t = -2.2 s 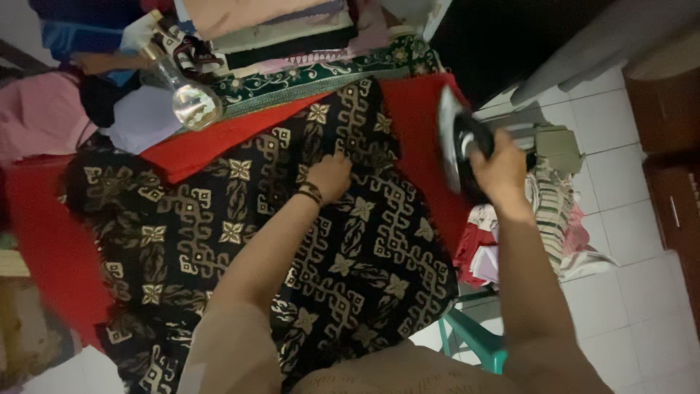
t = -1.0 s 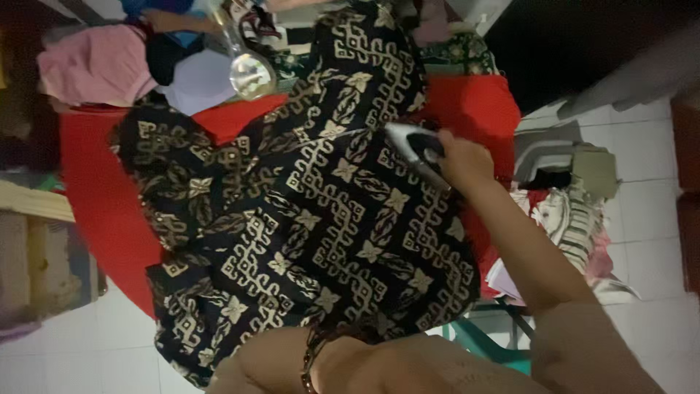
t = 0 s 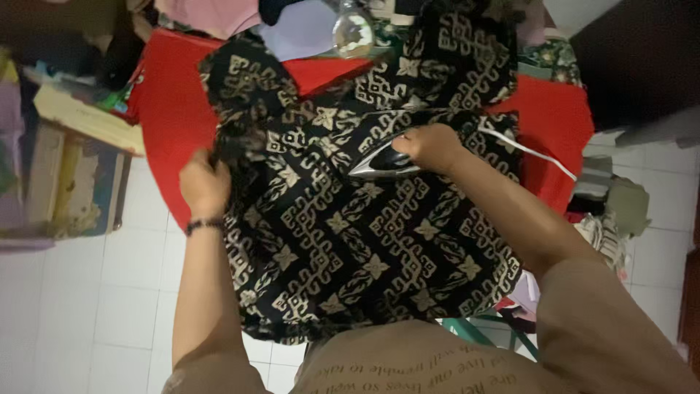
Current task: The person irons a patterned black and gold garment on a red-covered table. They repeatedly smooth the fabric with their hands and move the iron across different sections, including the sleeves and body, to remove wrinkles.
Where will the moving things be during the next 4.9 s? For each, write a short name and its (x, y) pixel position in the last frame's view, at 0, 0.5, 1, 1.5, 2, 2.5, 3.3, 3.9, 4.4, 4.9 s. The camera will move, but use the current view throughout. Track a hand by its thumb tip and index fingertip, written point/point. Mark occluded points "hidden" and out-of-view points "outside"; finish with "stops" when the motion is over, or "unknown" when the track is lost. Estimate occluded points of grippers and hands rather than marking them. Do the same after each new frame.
black and silver clothes iron: (388, 160) (422, 138) (502, 152) (372, 150) (337, 149) (310, 155) (287, 174) (412, 159) (563, 160) (566, 87)
black and gold patterned shirt: (361, 197) (369, 194) (367, 198) (364, 194) (348, 195) (331, 211) (339, 208) (360, 199) (384, 191) (425, 192)
left hand: (220, 161)/(213, 157) (259, 178)/(235, 161) (216, 175)/(213, 174) (223, 185)/(203, 172) (192, 173)/(193, 180) (178, 171)/(182, 182) (220, 231)/(193, 208) (199, 227)/(184, 229) (305, 154)/(270, 124) (456, 135)/(453, 103)
right hand: (412, 145)/(405, 146) (440, 137)/(444, 120) (526, 153)/(533, 145) (398, 147)/(392, 139) (357, 140)/(350, 129) (328, 145)/(320, 138) (295, 154)/(286, 149) (437, 152)/(433, 137) (577, 158)/(599, 155) (580, 83)/(606, 59)

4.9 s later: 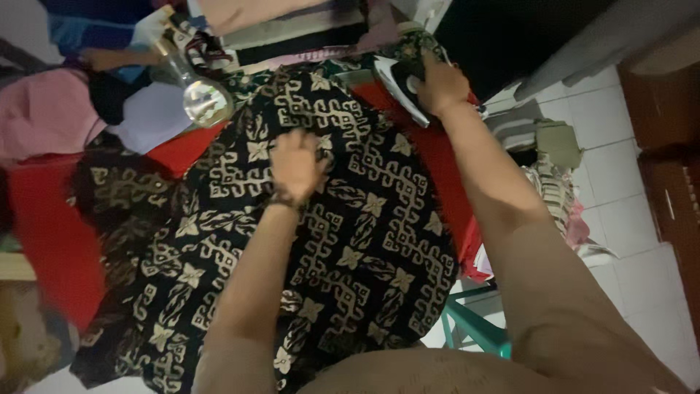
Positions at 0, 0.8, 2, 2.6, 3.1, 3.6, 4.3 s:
black and silver clothes iron: (405, 88) (406, 80) (397, 68) (429, 194) (427, 176) (373, 147) (302, 214)
black and gold patterned shirt: (301, 235) (305, 220) (311, 194) (300, 223) (295, 218) (293, 217) (278, 233)
left hand: (326, 164)/(310, 137) (353, 106)/(352, 101) (366, 142)/(365, 116) (181, 223)/(156, 224) (153, 213)/(141, 206) (214, 223)/(161, 196) (168, 201)/(159, 196)
right hand: (414, 81)/(426, 54) (445, 242)/(455, 242) (407, 76)/(411, 59) (452, 200)/(463, 194) (452, 184)/(451, 168) (397, 144)/(392, 130) (312, 192)/(309, 192)

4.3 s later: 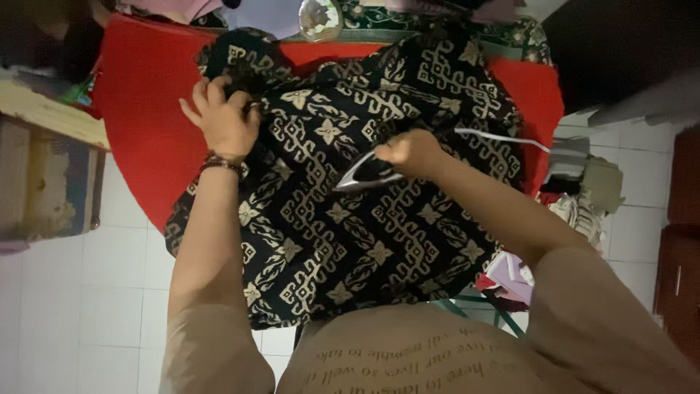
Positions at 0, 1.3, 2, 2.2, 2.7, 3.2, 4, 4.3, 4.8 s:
black and silver clothes iron: (372, 171) (301, 135) (273, 155) (267, 166) (265, 177) (412, 151) (555, 152) (542, 145) (543, 133)
black and gold patterned shirt: (345, 181) (344, 191) (343, 191) (343, 192) (349, 187) (359, 181) (395, 181) (405, 184) (394, 193)
left hand: (255, 110)/(249, 102) (181, 203)/(176, 193) (165, 186)/(181, 202) (180, 192)/(187, 199) (194, 204)/(195, 209) (198, 212)/(194, 218) (434, 259)/(426, 254) (503, 312)/(520, 303) (529, 265)/(524, 265)
right hand: (391, 153)/(387, 152) (319, 128)/(315, 112) (286, 150)/(283, 134) (286, 156)/(280, 147) (281, 168)/(276, 162) (436, 143)/(439, 132) (579, 160)/(585, 155) (573, 144)/(580, 133) (563, 129)/(566, 111)

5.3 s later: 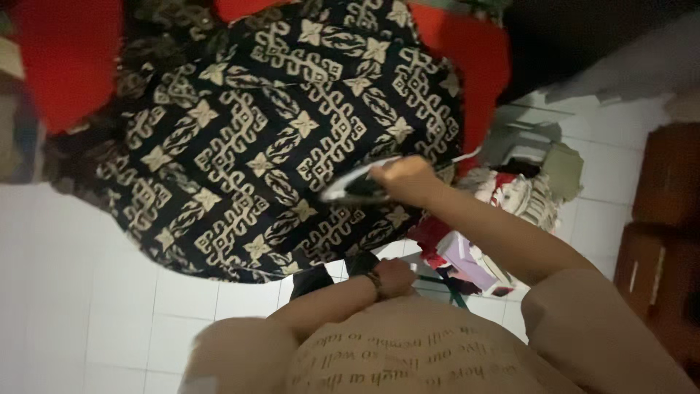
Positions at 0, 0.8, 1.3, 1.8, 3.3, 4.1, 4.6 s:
black and silver clothes iron: (361, 185) (274, 125) (253, 163) (233, 148) (479, 130) (427, 155) (426, 164)
black and gold patterned shirt: (279, 148) (275, 139) (282, 134) (289, 142) (307, 134) (325, 133) (328, 134)
left hand: (408, 292)/(405, 284) (229, 207)/(215, 225) (187, 198)/(180, 214) (192, 185)/(179, 195) (280, 125)/(263, 98) (253, 97)/(240, 96) (185, 97)/(198, 97)
right hand: (383, 175)/(379, 173) (296, 113)/(298, 107) (270, 147)/(272, 145) (254, 129)/(249, 126) (492, 127)/(507, 124) (455, 166)/(451, 151) (460, 27)/(465, 34)

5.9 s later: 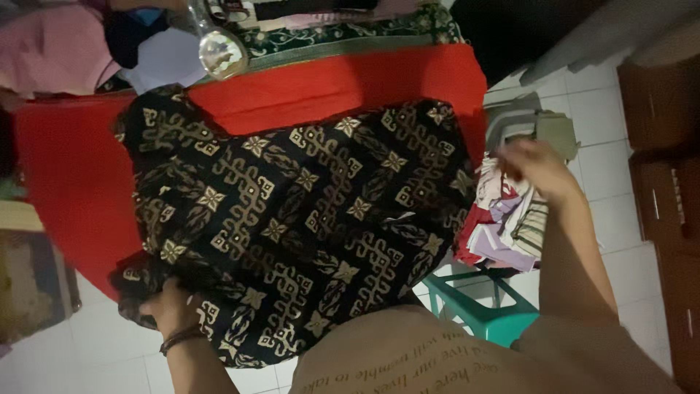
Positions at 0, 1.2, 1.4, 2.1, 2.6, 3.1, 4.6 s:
black and silver clothes iron: (396, 213) (396, 213) (396, 213) (396, 213) (396, 213) (373, 218) (485, 168)
black and gold patterned shirt: (295, 224) (290, 214) (294, 207) stops
left hand: (173, 274)/(154, 281) (238, 145)/(239, 128) (234, 143)/(229, 130) (218, 145)/(222, 141) (249, 157)/(252, 152) (329, 177)/(335, 152) (429, 196)/(427, 178)
right hand: (497, 152)/(496, 160) (421, 124)/(444, 121) (432, 121)/(437, 105) (434, 94)/(434, 84) (439, 122)/(439, 119) (398, 222)/(389, 203) (496, 172)/(508, 161)

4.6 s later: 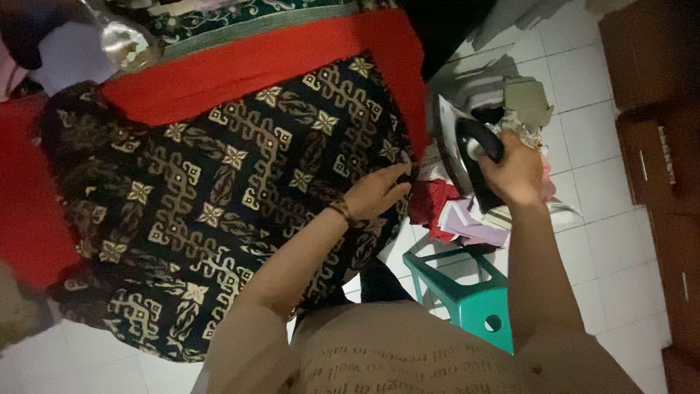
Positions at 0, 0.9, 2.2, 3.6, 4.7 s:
black and silver clothes iron: (468, 151) (410, 99) (366, 115) (366, 81) (284, 197)
black and gold patterned shirt: (235, 202) (235, 202) (218, 213) (255, 199) (222, 203)
left hand: (406, 184)/(405, 164) (269, 190)/(241, 164) (209, 257)/(190, 249) (187, 115)/(189, 90) (114, 197)/(91, 195)
right hand: (479, 156)/(494, 143) (418, 94)/(436, 83) (389, 110)/(383, 94) (380, 74)/(376, 56) (291, 180)/(284, 181)

